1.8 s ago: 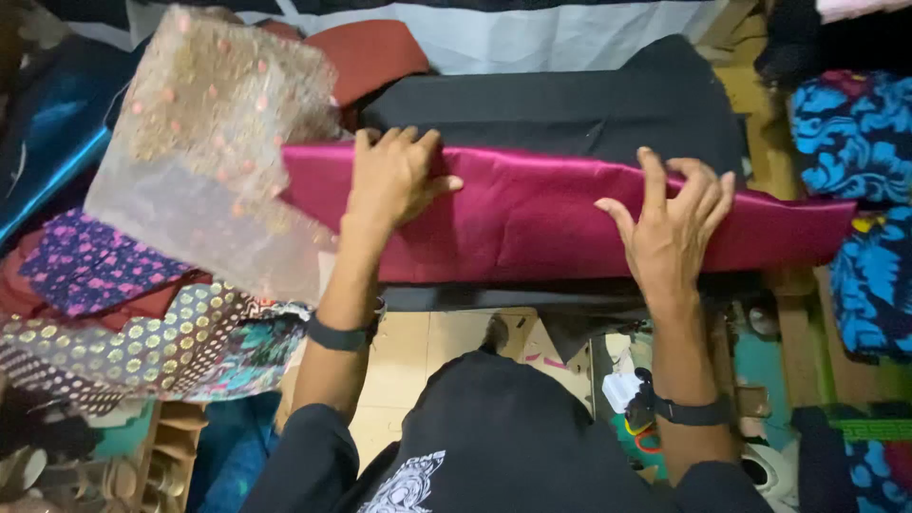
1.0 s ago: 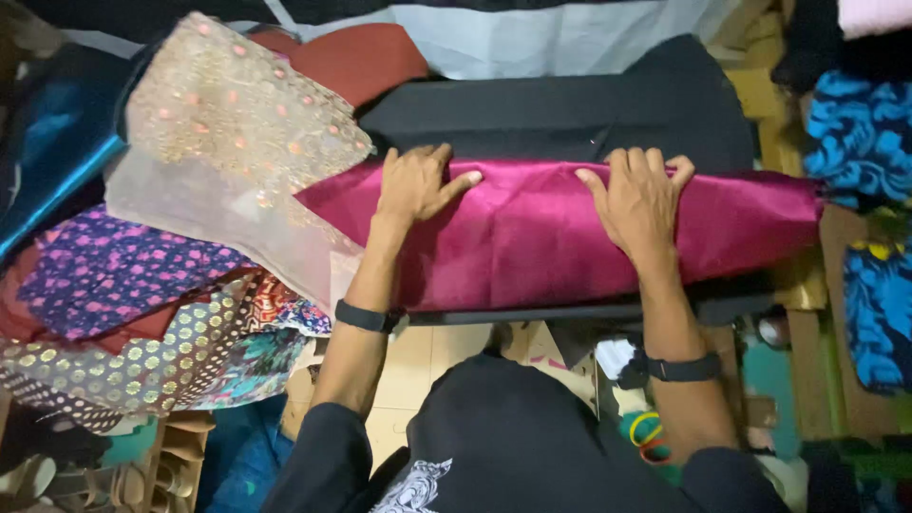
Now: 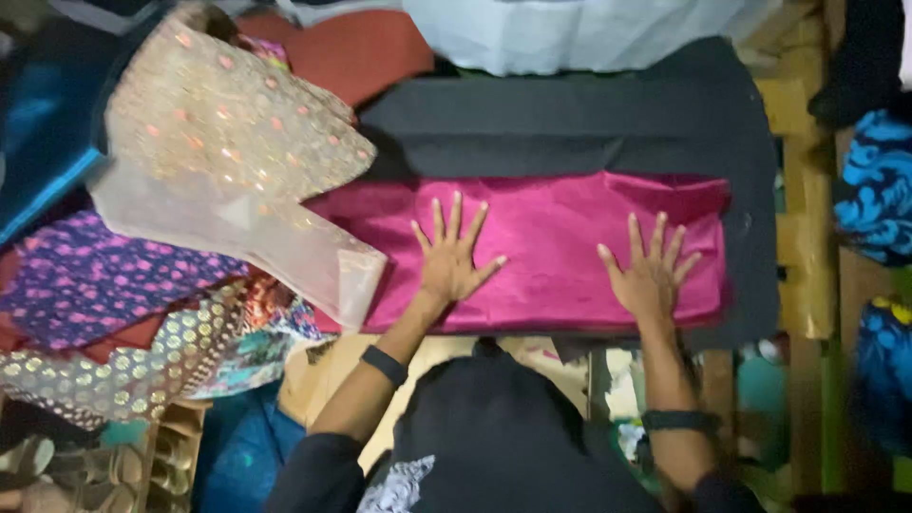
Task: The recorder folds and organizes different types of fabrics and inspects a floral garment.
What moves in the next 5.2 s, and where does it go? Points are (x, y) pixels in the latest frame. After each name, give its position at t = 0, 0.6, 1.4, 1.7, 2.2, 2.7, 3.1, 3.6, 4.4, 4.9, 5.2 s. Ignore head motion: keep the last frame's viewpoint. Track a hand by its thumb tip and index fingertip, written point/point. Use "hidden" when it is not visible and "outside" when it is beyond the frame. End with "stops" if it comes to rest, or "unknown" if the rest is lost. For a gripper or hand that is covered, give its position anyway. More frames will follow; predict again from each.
magenta satin fabric: (530, 254) (532, 257) (535, 242) (534, 228) (534, 199) (536, 170) (537, 210) (630, 346) outside outside outside
left hand: (506, 261)/(483, 205) (534, 252)/(517, 201) (531, 197)/(500, 164) (520, 186)/(479, 162) (484, 167)/(459, 143) (432, 202)/(436, 165) (414, 250)/(430, 217) (436, 412)/(468, 367) outside outside outside
right hand: (602, 250)/(637, 214) (530, 230)/(547, 186) (580, 313)/(593, 349) (565, 301)/(572, 299) (567, 249)/(590, 223) (574, 258)/(618, 202) (571, 345)/(625, 292) outside outside outside outside

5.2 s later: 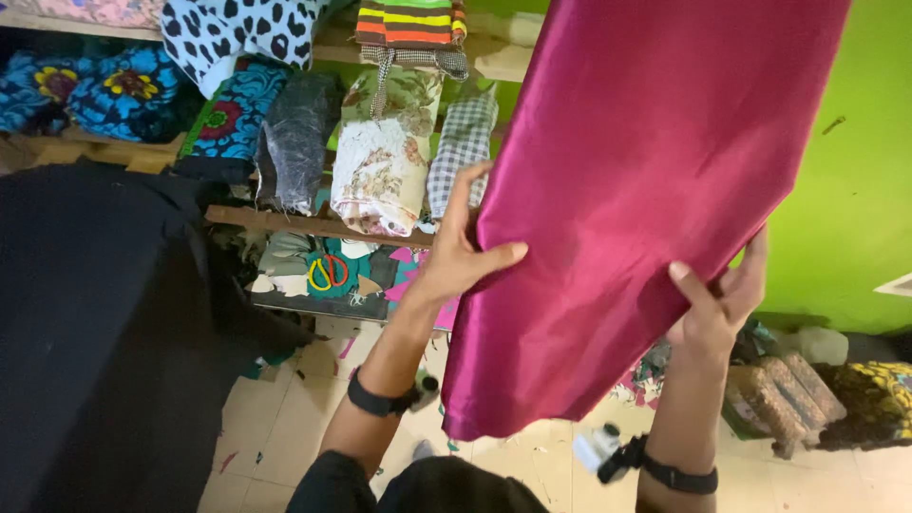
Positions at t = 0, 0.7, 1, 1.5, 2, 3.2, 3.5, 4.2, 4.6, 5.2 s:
magenta satin fabric: (627, 200) (679, 121) (645, 153) (588, 172) (602, 182) (647, 168) (651, 170) (464, 273) (213, 429) outside
left hand: (524, 242)/(495, 163) (539, 212)/(492, 122) (551, 212)/(490, 106) (526, 169)/(481, 102) (547, 201)/(496, 123) (554, 197)/(509, 124) (551, 236)/(495, 144) (354, 441)/(287, 411) outside outside
right hand: (677, 261)/(750, 200) (781, 163)/(905, 113) (728, 146)/(806, 69) (662, 131)/(705, 74) (657, 146)/(734, 96) (708, 165)/(791, 131) (724, 215)/(820, 181) (606, 336)/(667, 245) (346, 361)/(330, 282) (7, 386)/outside

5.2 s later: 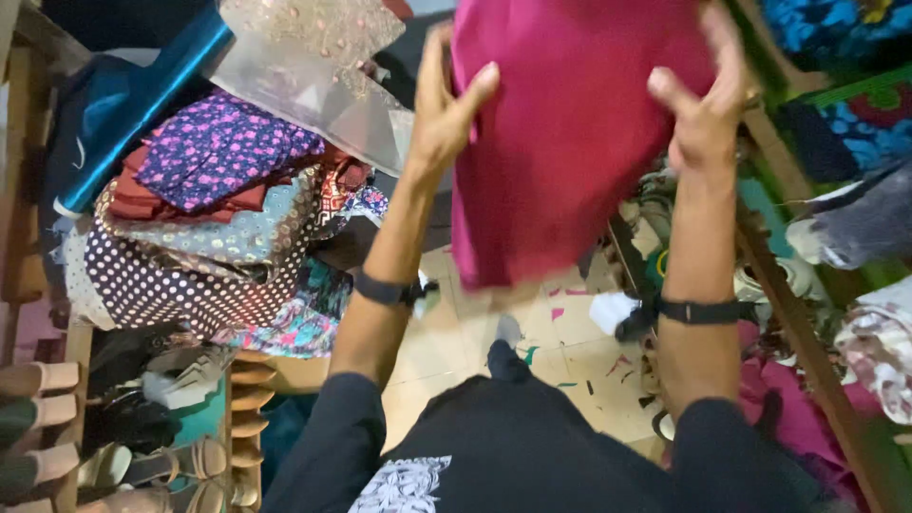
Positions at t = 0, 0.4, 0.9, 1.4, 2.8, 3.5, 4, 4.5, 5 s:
magenta satin fabric: (563, 128) outside (580, 18) (565, 57) (570, 58) (644, 276) (823, 428) outside hidden
left hand: (495, 71)/(475, 29) outside (514, 85)/(489, 66) (510, 124)/(507, 104) (532, 118)/(551, 86) (593, 260)/(588, 175) (761, 339)/(782, 277) outside unknown
right hand: (650, 84)/(707, 23) outside (641, 64)/(691, 33) (626, 77)/(633, 62) (643, 128)/(635, 88) (784, 230)/(797, 223) outside unknown

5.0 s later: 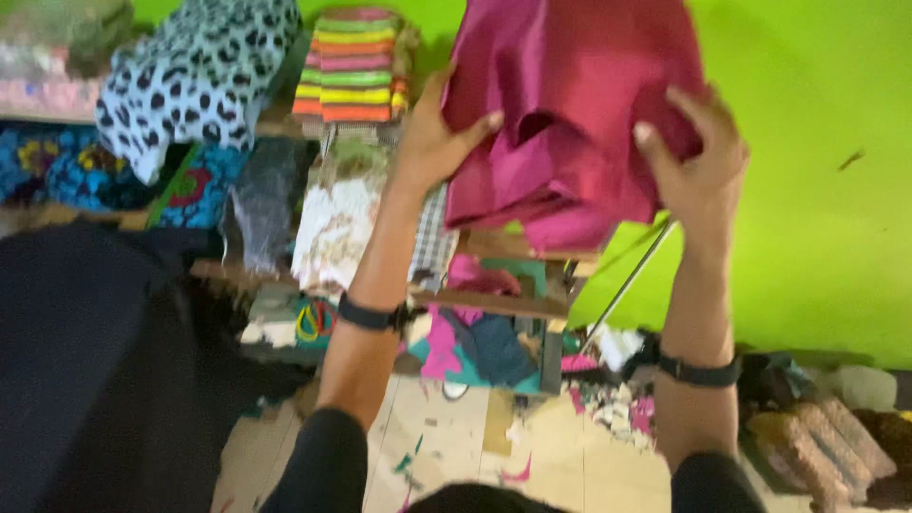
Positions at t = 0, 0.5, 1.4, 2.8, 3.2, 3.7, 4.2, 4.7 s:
magenta satin fabric: (570, 114) (607, 157) (555, 209) hidden hidden hidden hidden hidden
left hand: (497, 119)/(453, 62) (601, 121)/(604, 73) (420, 306)/(431, 252) outside outside outside outside outside
right hand: (645, 131)/(677, 91) (664, 115)/(673, 67) (584, 329)/(578, 268) outside outside outside outside outside

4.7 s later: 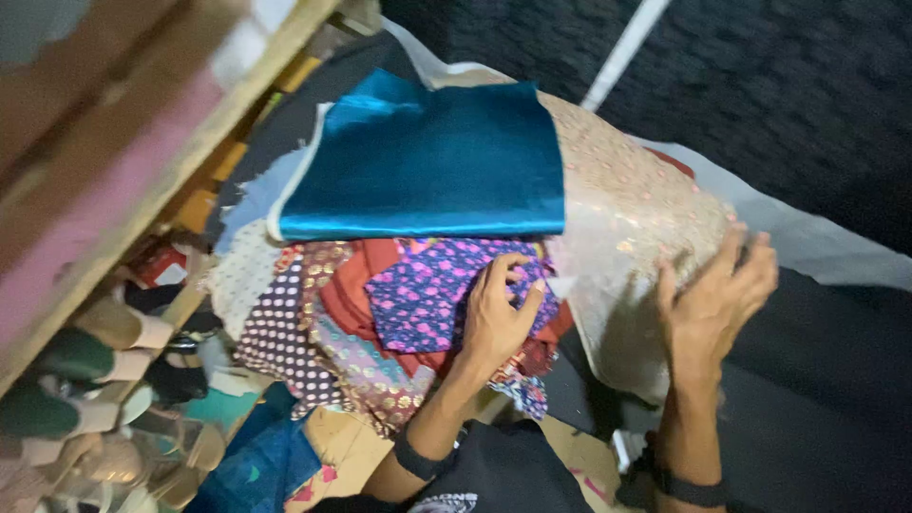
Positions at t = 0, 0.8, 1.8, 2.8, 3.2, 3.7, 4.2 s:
teal satin fabric: (428, 164) (516, 228) outside outside stops
beige embroidered sheer fabric: (627, 235) (698, 305) (698, 305) (633, 259) (612, 283) (404, 283) (395, 232)
left hand: (540, 282)/(524, 256) (504, 290)/(472, 256) (817, 430)/(803, 374) (618, 329)/(598, 292) (532, 309)/(520, 276) (362, 409)/(267, 383) (442, 379)/(407, 316)
right hand: (658, 265)/(729, 227) (663, 318)/(654, 282) outside (659, 305)/(665, 275) (665, 282)/(710, 194) (472, 382)/(459, 341) (405, 335)/(382, 298)

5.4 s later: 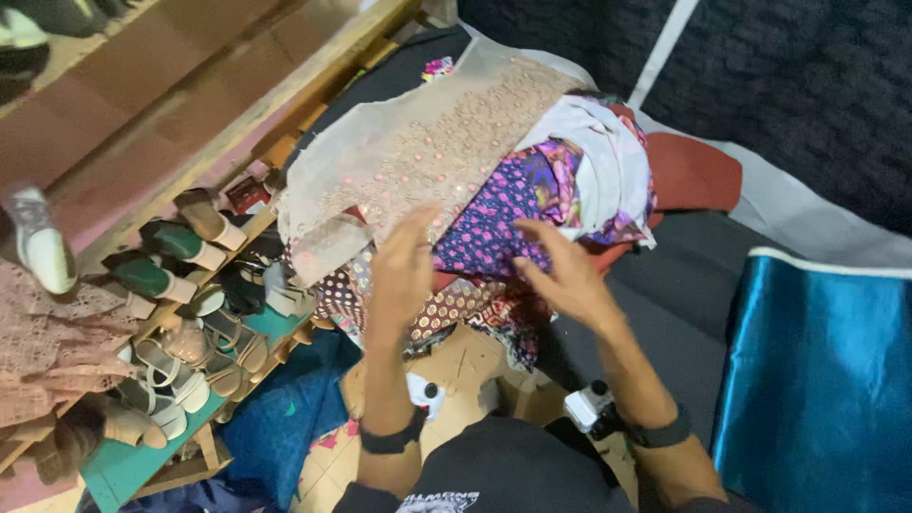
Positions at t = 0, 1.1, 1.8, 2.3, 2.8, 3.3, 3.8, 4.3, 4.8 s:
teal satin fabric: (819, 385) outside (804, 363) (815, 316) (724, 274) (783, 291) (873, 326) outside outside
left hand: (421, 243)/(434, 209) (738, 394)/(733, 335) (667, 331)/(674, 307) (698, 316)/(702, 282) (648, 270)/(671, 279) (639, 318)/(635, 300) (712, 318)/(717, 306) (904, 287)/(890, 280) (718, 370)/(703, 357)
right hand: (521, 260)/(522, 225) (768, 484)/(858, 477) (793, 435)/(834, 443) (865, 380)/(900, 369) (773, 414)/(742, 369) (761, 390)/(858, 387) (707, 381)/(809, 349) outside (798, 423)/(846, 403)

